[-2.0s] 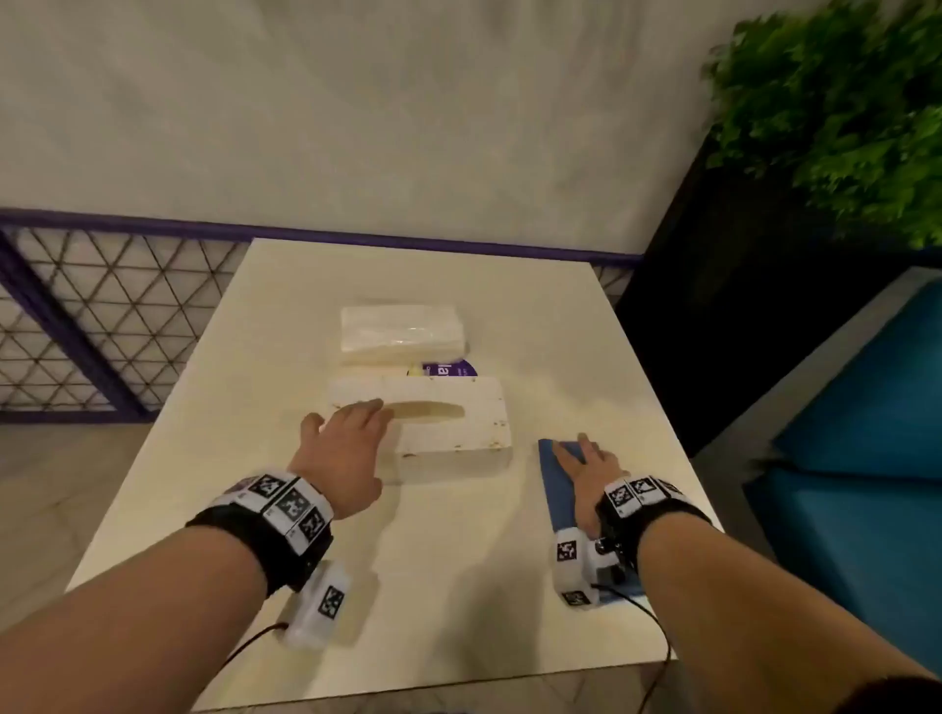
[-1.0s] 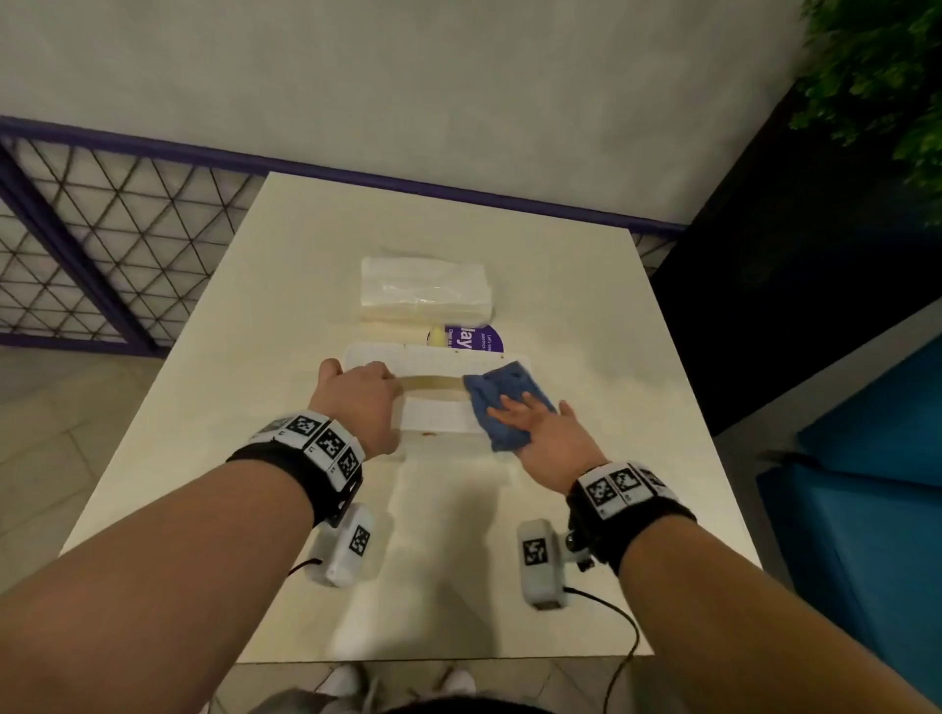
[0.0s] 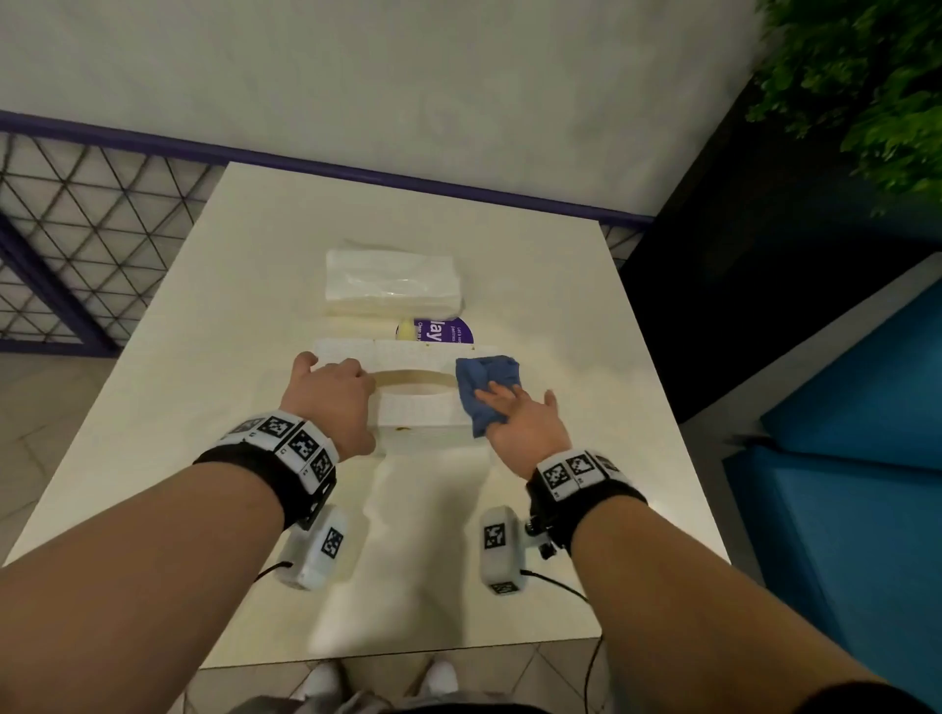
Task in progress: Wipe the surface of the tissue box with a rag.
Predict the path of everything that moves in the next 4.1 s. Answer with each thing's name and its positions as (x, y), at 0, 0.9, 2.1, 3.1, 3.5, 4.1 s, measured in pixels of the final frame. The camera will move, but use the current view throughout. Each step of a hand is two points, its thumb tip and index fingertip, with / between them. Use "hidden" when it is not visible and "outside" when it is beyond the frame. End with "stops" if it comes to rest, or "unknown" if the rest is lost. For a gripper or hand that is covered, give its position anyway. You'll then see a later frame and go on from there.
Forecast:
blue rag: (486, 389) (479, 371) (472, 386) (416, 429) (439, 355) (436, 356)
white tissue box cover: (412, 392) (386, 384) (377, 382) (420, 384) (409, 388) (407, 393)
left hand: (372, 435)/(370, 389) (416, 423)/(422, 416) (414, 435)/(421, 410) (395, 442)/(380, 403) (404, 449)/(373, 413) (407, 451)/(374, 408)
right hand: (492, 416)/(477, 386) (456, 402)/(470, 361) (455, 402)/(466, 369) (408, 441)/(424, 418) (424, 377)/(435, 340) (423, 384)/(443, 344)

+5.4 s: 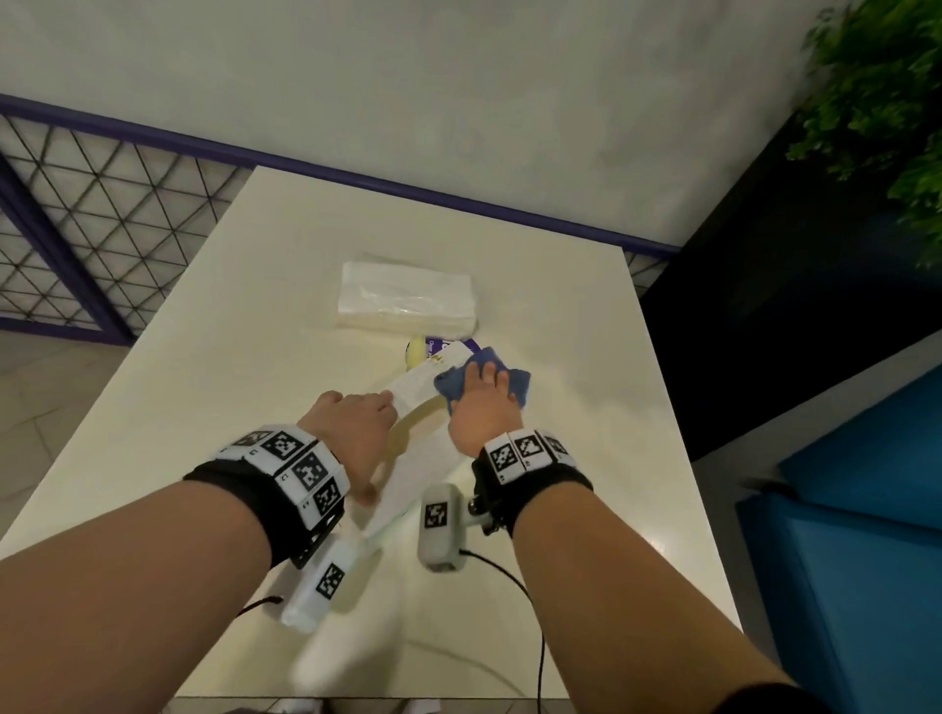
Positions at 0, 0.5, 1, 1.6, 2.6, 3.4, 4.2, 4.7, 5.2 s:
blue rag: (480, 378) (456, 388) (428, 408) (417, 375) (446, 351) (430, 380) (402, 432) (403, 433) (401, 441)
white tissue box cover: (417, 434) (414, 437) (411, 444) (407, 445) (396, 426) (404, 438) (423, 445) (432, 435) (430, 435)
left hand: (378, 499)/(392, 412) (376, 493)/(395, 405) (374, 495)/(397, 399) (378, 495)/(371, 417) (377, 496)/(369, 419) (394, 504)/(332, 445) (387, 505)/(338, 435) (373, 503)/(331, 431) (378, 507)/(330, 426)
right hand: (453, 414)/(472, 365) (434, 421)/(447, 374) (448, 418)/(431, 407) (405, 402)/(420, 355) (426, 388)/(446, 333) (408, 409)/(416, 366) (409, 433)/(397, 417) (381, 462)/(397, 418) (389, 476)/(389, 429)

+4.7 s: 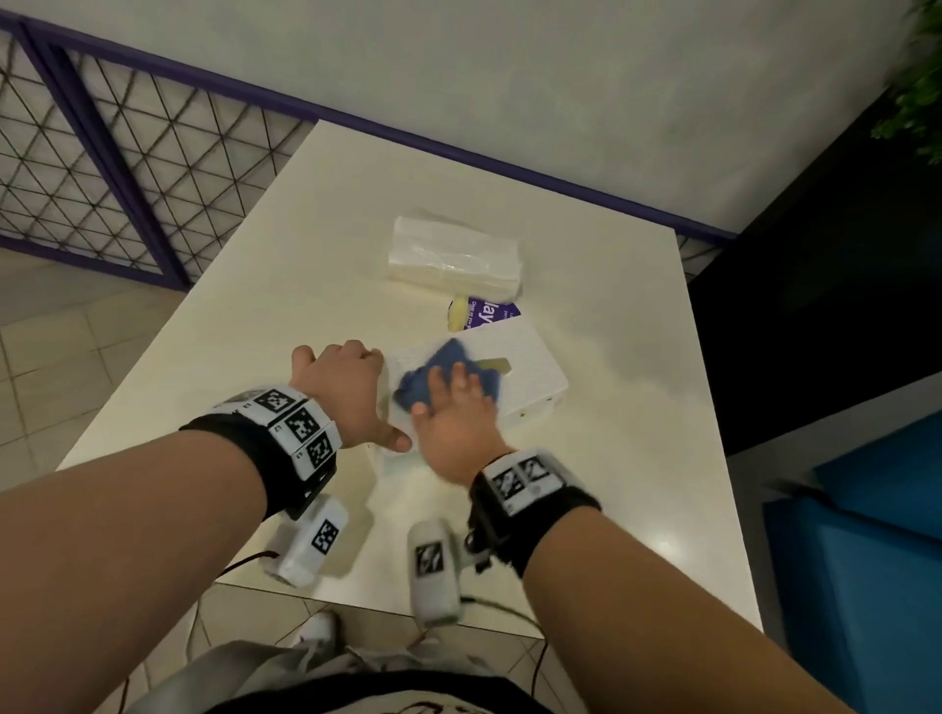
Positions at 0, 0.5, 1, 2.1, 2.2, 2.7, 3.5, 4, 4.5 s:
blue rag: (443, 378) (441, 385) (397, 387) (465, 335) (524, 327) (474, 381) (575, 408) (568, 397) (541, 277)
white tissue box cover: (471, 383) (469, 382) (464, 387) (440, 390) (448, 388) (452, 388) (468, 405) (464, 362) (472, 373)
left hand: (411, 437)/(376, 369) (415, 441)/(375, 365) (402, 465)/(382, 380) (402, 463)/(370, 354) (403, 464)/(371, 354) (404, 469)/(365, 371) (432, 428)/(462, 402) (435, 345)/(467, 312) (468, 324)/(500, 299)
right hand: (421, 402)/(438, 365) (427, 416)/(430, 374) (385, 436)/(370, 400) (441, 355)/(448, 320) (496, 341)/(508, 311) (454, 410)/(454, 374) (608, 393)/(586, 376) (578, 382)/(569, 344) (514, 284)/(540, 246)

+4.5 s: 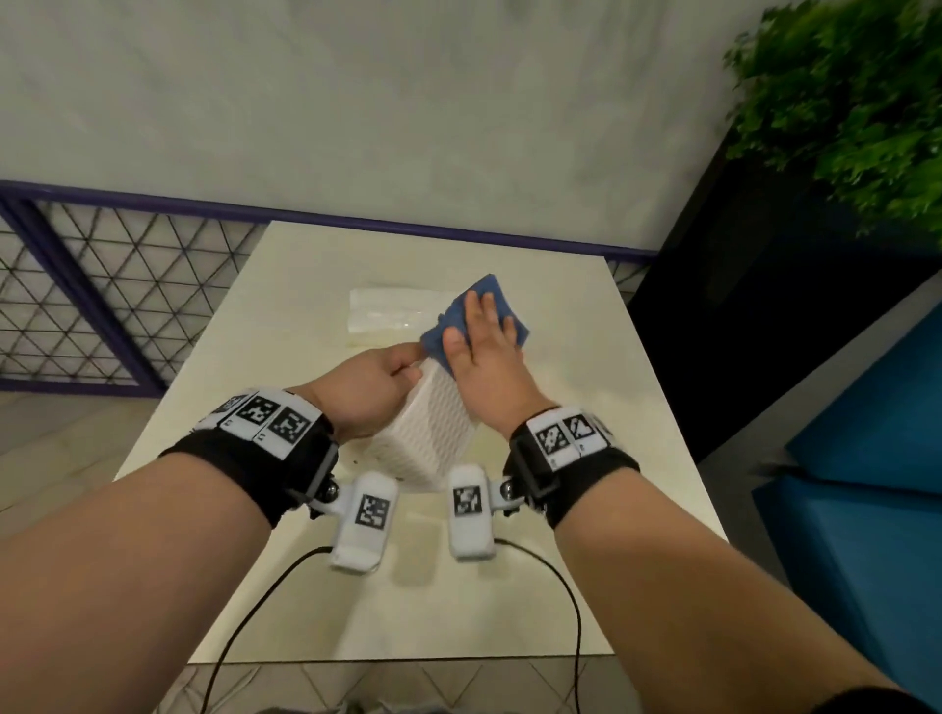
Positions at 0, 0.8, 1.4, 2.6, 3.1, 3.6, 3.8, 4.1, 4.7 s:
blue rag: (473, 319) (401, 394) (516, 316) (458, 319) (481, 332) (486, 371) (461, 374) (416, 383) (446, 308)
white tissue box cover: (428, 412) (423, 323) (423, 386) (423, 359) (429, 374) (410, 350) (398, 335) (368, 325) (411, 339)
left hand: (416, 370)/(441, 344) (389, 339)/(402, 313) (384, 395)/(422, 358) (409, 439)/(407, 336) (401, 442)/(414, 347) (391, 454)/(389, 348) (404, 474)/(414, 372) (371, 407)/(360, 344) (378, 405)/(341, 334)
right hand: (449, 329)/(468, 294) (381, 449)/(397, 376) (483, 280)/(491, 311) (458, 284)/(473, 264) (486, 293)/(490, 278) (457, 351)/(462, 367) (433, 351)/(445, 359) (404, 353)/(404, 361) (439, 284)/(433, 249)

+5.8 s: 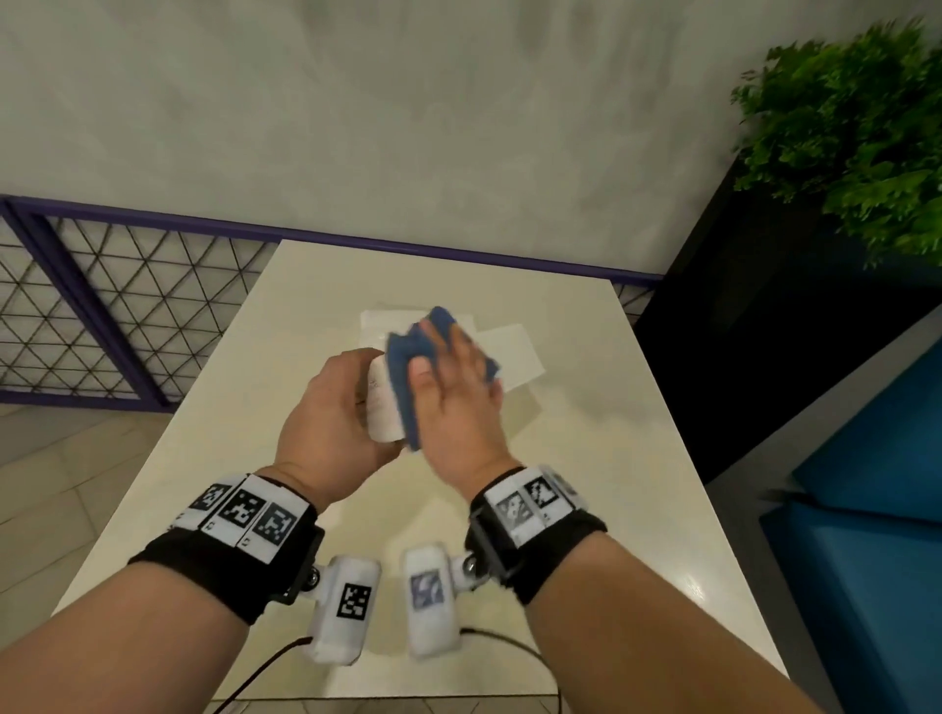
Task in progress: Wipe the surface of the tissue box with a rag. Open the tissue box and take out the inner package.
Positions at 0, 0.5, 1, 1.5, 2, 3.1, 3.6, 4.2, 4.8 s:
blue rag: (428, 368) (455, 362) (558, 386) (495, 370) (454, 385) (443, 364) (489, 381) (566, 519) (560, 545)
white tissue box cover: (449, 375) (444, 381) (446, 410) (423, 384) (409, 402) (404, 400) (420, 406) (394, 466) (389, 458)
left hand: (413, 428)/(386, 364) (403, 436)/(382, 364) (372, 462)/(374, 363) (403, 451)/(396, 366) (390, 455)/(378, 373) (389, 459)/(369, 376) (388, 467)/(375, 383) (418, 546)/(456, 481) (386, 544)/(364, 559)
right hand: (421, 359)/(428, 318) (443, 352)/(458, 317) (537, 376)/(547, 391) (490, 344)/(489, 354) (467, 345)/(463, 322) (461, 338)/(467, 323) (507, 356)/(495, 357) (569, 495)/(561, 472) (382, 528)/(367, 453)

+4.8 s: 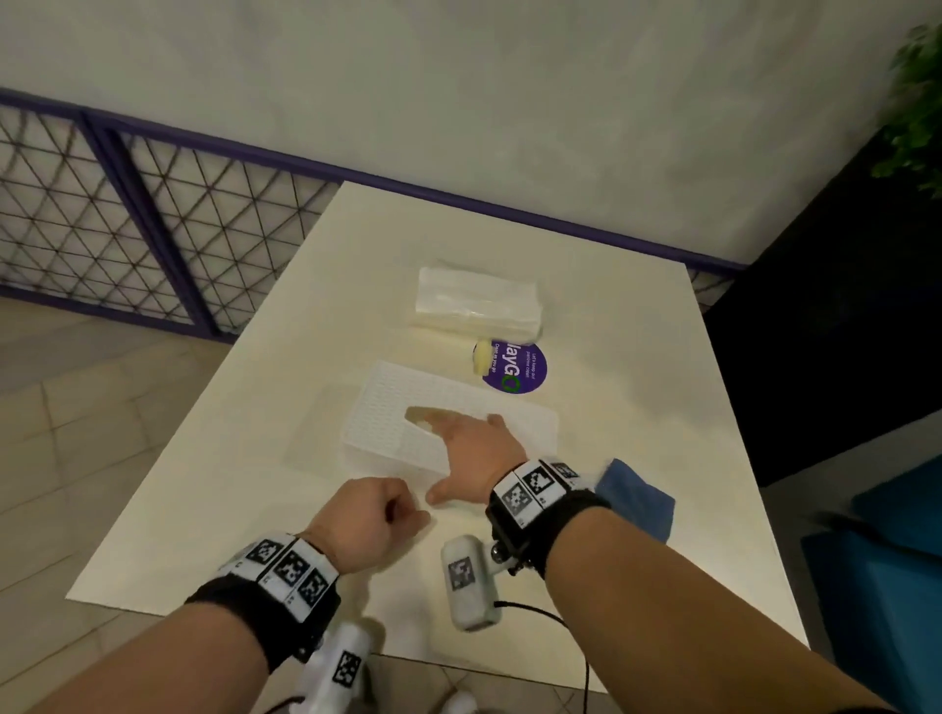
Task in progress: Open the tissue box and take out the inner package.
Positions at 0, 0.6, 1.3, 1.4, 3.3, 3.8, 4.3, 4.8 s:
white tissue box cover: (442, 427) (438, 408) (441, 410) (443, 411) (617, 339) (616, 356) stops
white tissue box base plate: hidden hidden hidden hidden (408, 461) (408, 461) (408, 461) (450, 444)
plastic-wrapped tissue pack: (477, 303) (477, 303) (477, 303) (477, 303) (477, 303) (481, 282) (364, 304) (314, 456)
left hand: (428, 513)/(406, 524) (452, 448)/(440, 415) (456, 456)/(434, 412) (462, 460)/(427, 398) unknown
right hand: (427, 496)/(417, 417) (435, 442)/(451, 361) (451, 442)/(445, 368) (447, 463)/(448, 365) (568, 361)/(594, 336) (468, 324)/(465, 300) (410, 315)/(406, 311) (434, 479)/(436, 447)

